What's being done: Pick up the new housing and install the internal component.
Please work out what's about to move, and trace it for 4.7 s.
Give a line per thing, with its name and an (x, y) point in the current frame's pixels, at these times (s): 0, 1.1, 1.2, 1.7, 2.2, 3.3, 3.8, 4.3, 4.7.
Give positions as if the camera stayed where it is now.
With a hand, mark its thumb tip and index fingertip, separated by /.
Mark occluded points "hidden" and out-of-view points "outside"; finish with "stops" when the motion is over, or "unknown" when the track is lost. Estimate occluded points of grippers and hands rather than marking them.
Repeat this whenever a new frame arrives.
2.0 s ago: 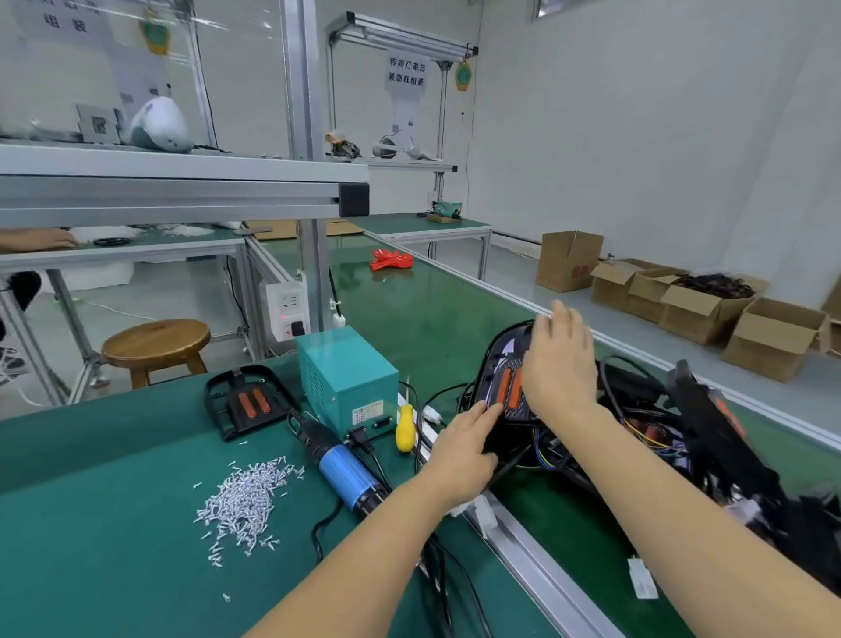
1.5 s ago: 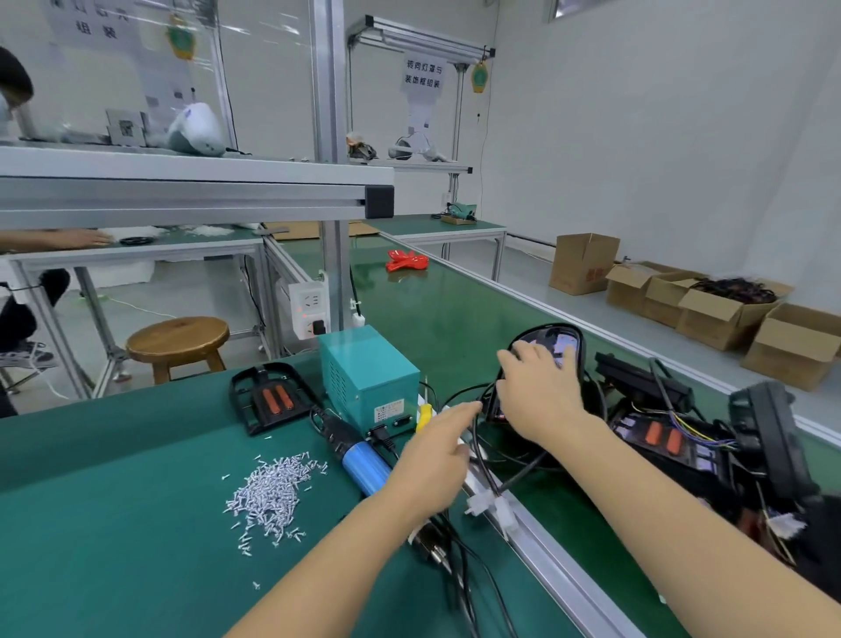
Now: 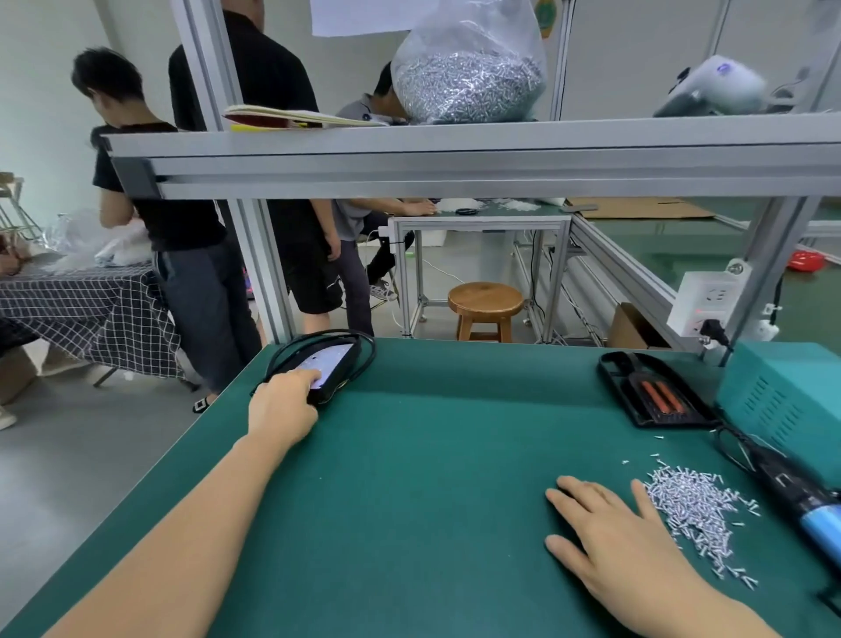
black housing with LED board and cable: (319, 367) (543, 519) (545, 513) (563, 544) (532, 556) (533, 536) (558, 559) (566, 535) (566, 535)
black insert frame with two orange strips: (656, 391) (638, 379) (628, 379) (601, 405) (524, 495) (544, 538) (572, 570) (577, 544) (577, 544)
blue and black electric screwdriver: (817, 516) (817, 516) (817, 516) (817, 516) (817, 516) (817, 516) outside stops
left hand: (301, 409)/(312, 390) (590, 608)/(596, 600) (589, 596)/(600, 589) (552, 508)/(561, 487) (469, 441)/(470, 417) (475, 506)/(478, 490) (571, 456)/(580, 442) (634, 496)/(654, 501) (641, 502)/(663, 509)
right hand: (540, 525)/(539, 475) (613, 405)/(664, 376) (608, 408)/(655, 374) (582, 474)/(610, 365) (540, 585)/(556, 444) (579, 496)/(567, 476) outside outside outside

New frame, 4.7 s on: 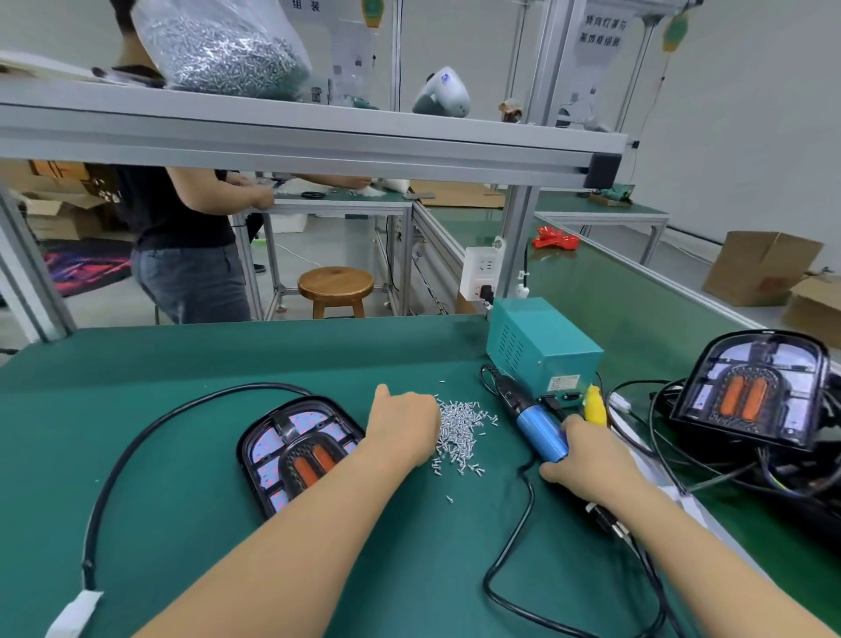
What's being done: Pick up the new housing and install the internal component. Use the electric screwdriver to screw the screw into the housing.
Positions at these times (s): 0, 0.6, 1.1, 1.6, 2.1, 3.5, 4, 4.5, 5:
blue and black electric screwdriver: (544, 434) (617, 362) (628, 363) (639, 345) (590, 302) (525, 335) (530, 323) (499, 329) (492, 333)
small silver screw: hidden hidden hidden hidden hidden (439, 441) (366, 436) (354, 448) (354, 456)
left hand: (415, 432)/(428, 434) (409, 430)/(431, 432) (427, 434)/(435, 434) (428, 426)/(431, 431) (377, 428)/(374, 419) (445, 459)/(442, 439) (370, 442)/(357, 427) (362, 454)/(351, 443) (361, 456)/(352, 442)
right hand: (540, 461)/(563, 439) (559, 385)/(559, 355) (575, 373)/(572, 346) (585, 333)/(592, 303) (535, 292)/(557, 272) (520, 300)/(523, 280) (506, 298)/(529, 257) (479, 307)/(495, 269) (472, 312)/(486, 276)

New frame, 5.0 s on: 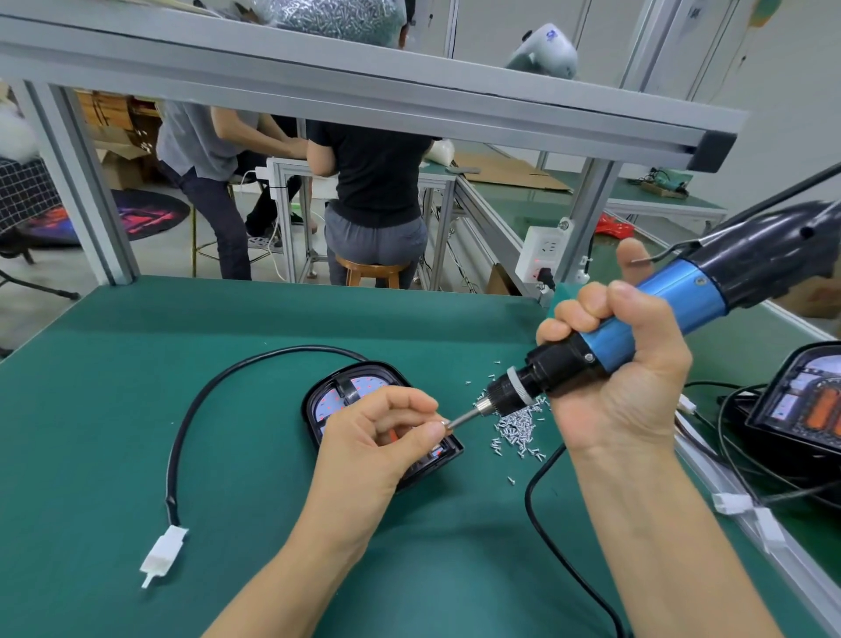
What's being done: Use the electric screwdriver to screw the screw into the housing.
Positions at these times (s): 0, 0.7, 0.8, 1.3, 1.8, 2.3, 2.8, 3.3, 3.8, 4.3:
black housing with LED board and cable: (373, 422) (373, 422) (373, 422) (373, 422) (373, 422) (380, 438) (384, 439) (391, 429) stops
black insert frame with two orange strips: (352, 400) (352, 400) (352, 400) (352, 400) (352, 400) (381, 440) (386, 440) (399, 433) stops
blue and black electric screwdriver: (652, 316) (656, 309) (653, 310) (639, 327) (603, 345) (598, 341) (564, 342) (558, 349) (541, 350) (546, 352)
small silver screw: (444, 429) (448, 426) (448, 428) (444, 429) (426, 431) (439, 435) (439, 442) (445, 446) stops
left hand: (450, 429)/(444, 414) (450, 434)/(446, 418) (450, 437)/(446, 421) (439, 430)/(449, 411) (425, 432)/(424, 424) (333, 393)/(289, 387) (374, 415)/(287, 371) (383, 421)/(381, 408) (380, 413)/(376, 404) (380, 414)/(375, 403)
right hand: (599, 292)/(618, 254) (601, 285)/(619, 244) (597, 288)/(615, 246) (580, 307)/(601, 262) (548, 324)/(571, 287) (543, 327)/(565, 285) (508, 338)/(527, 295) (504, 343)/(530, 304) (492, 357)/(508, 321) (489, 344)/(522, 296)

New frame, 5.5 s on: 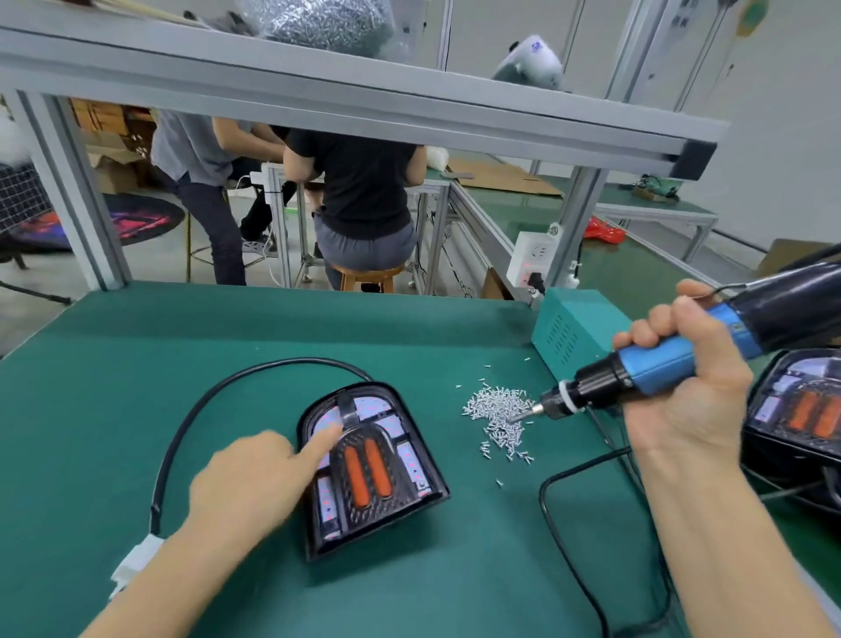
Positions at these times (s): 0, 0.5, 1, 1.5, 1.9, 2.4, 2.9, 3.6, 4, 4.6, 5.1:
black housing with LED board and cable: (367, 464) (382, 459) (382, 459) (382, 459) (382, 459) (382, 459) (382, 459) (390, 461) stops
black insert frame with two orange strips: (367, 470) (386, 461) (386, 461) (386, 461) (386, 461) (386, 461) (386, 461) (394, 462) (402, 460) stops
blue and black electric screwdriver: (683, 355) (745, 399) (749, 406) (761, 392) (630, 341) (568, 335) (555, 345) (516, 346) (455, 352) (419, 349) (419, 353)
small silver screw: hidden hidden hidden hidden (401, 410) (371, 419) (372, 418) (344, 430) (316, 444) (303, 453) (302, 454)
left hand: (334, 421)/(284, 494) (425, 376)/(426, 407) (489, 450)/(502, 464) (504, 415)/(509, 420) (394, 417)/(404, 410) (371, 426)/(383, 423) (373, 426)/(382, 418) (329, 418)/(303, 422) (332, 429)/(312, 432) (334, 427)/(311, 433) (332, 428)/(296, 436)
right hand: (668, 304)/(681, 290) (728, 352)/(744, 340) (724, 361)/(743, 341) (748, 342)/(761, 328) (628, 290)/(632, 276) (554, 284)/(563, 269) (537, 303)/(546, 284) (495, 309)/(509, 294) (426, 321)/(441, 303) (383, 324)/(396, 302) (383, 330)/(396, 306)

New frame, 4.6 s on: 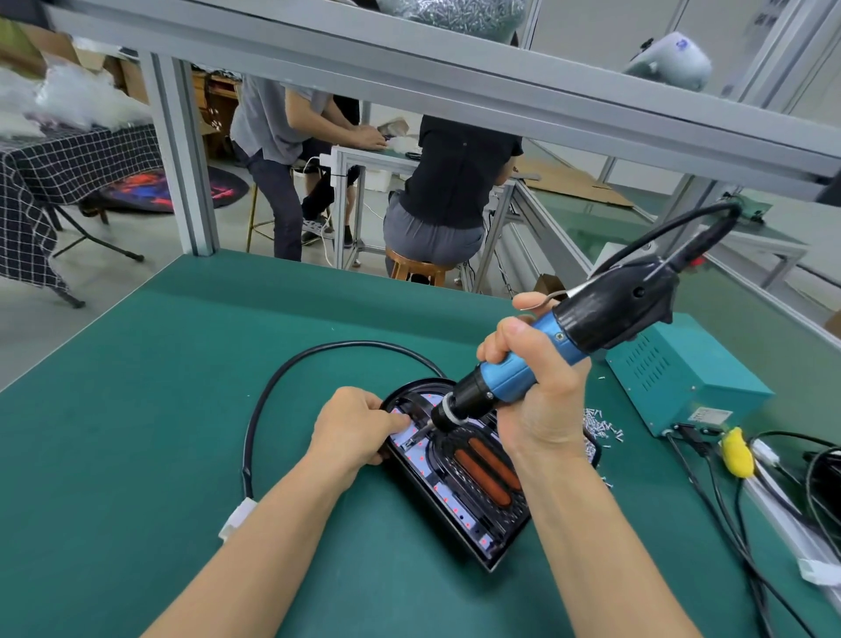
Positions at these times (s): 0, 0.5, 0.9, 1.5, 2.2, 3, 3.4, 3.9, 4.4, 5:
blue and black electric screwdriver: (535, 358) (535, 362) (540, 363) (554, 357) (588, 346) (601, 346) (599, 344) (543, 355) (514, 359) (475, 352)
small silver screw: (405, 446) (404, 447) (410, 444) (415, 437) (418, 423) (426, 416) (428, 418) (408, 443) (398, 450) hidden
left hand: (409, 420)/(387, 422) (407, 421)/(375, 423) (392, 407)/(391, 398) (418, 434)/(423, 440) (419, 426)/(423, 425) (429, 425)/(434, 423) (427, 421)/(441, 418) (401, 402)/(376, 417) (397, 414)/(362, 417) (396, 418)/(359, 421)
right hand: (498, 326)/(517, 306) (496, 332)/(516, 309) (505, 331)/(524, 311) (518, 323)/(542, 303) (561, 312)/(578, 292) (573, 307)/(592, 291) (569, 305)/(588, 289) (512, 323)/(530, 304) (480, 328)/(497, 310) (435, 333)/(444, 304)

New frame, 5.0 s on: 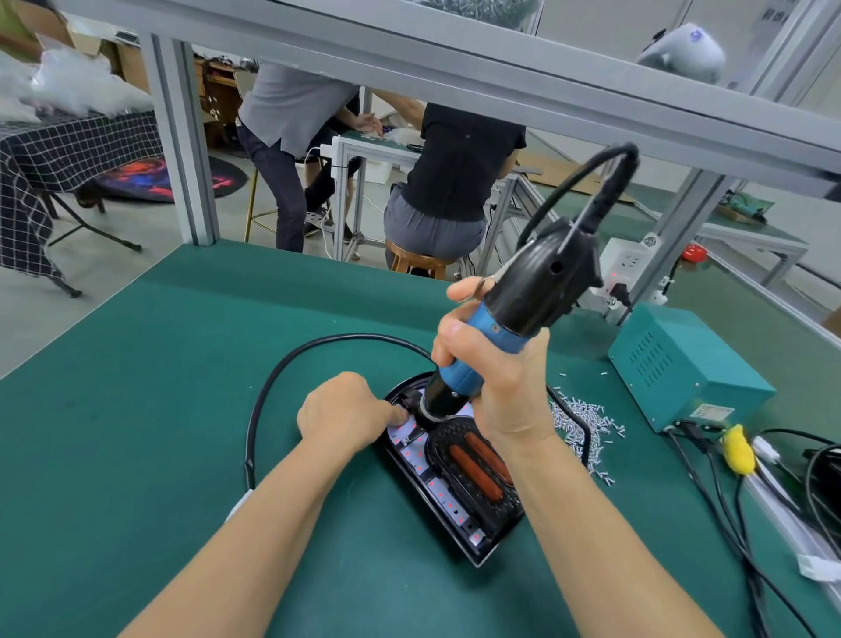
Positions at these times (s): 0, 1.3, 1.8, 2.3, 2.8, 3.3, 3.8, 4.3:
black housing with LED board and cable: (464, 463) (474, 461) (486, 449) stops
black insert frame with two orange strips: (477, 464) (483, 464) (491, 455) stops
blue and black electric screwdriver: (485, 346) (597, 338) outside outside outside outside (706, 339) (615, 320)
small silver screw: hidden hidden hidden hidden hidden (597, 394) (466, 380) (456, 385)
left hand: (399, 412)/(362, 414) (397, 414)/(364, 415) (415, 373)/(411, 354) (559, 419)/(570, 419) (559, 418)/(584, 427) (588, 399)/(589, 397) (458, 385)/(469, 371) (444, 381)/(457, 380)
right hand: (444, 325)/(453, 296) (558, 307)/(582, 284) (820, 363)/outside outside (835, 414)/outside outside (681, 291)/(704, 279) (582, 280)/(615, 270)

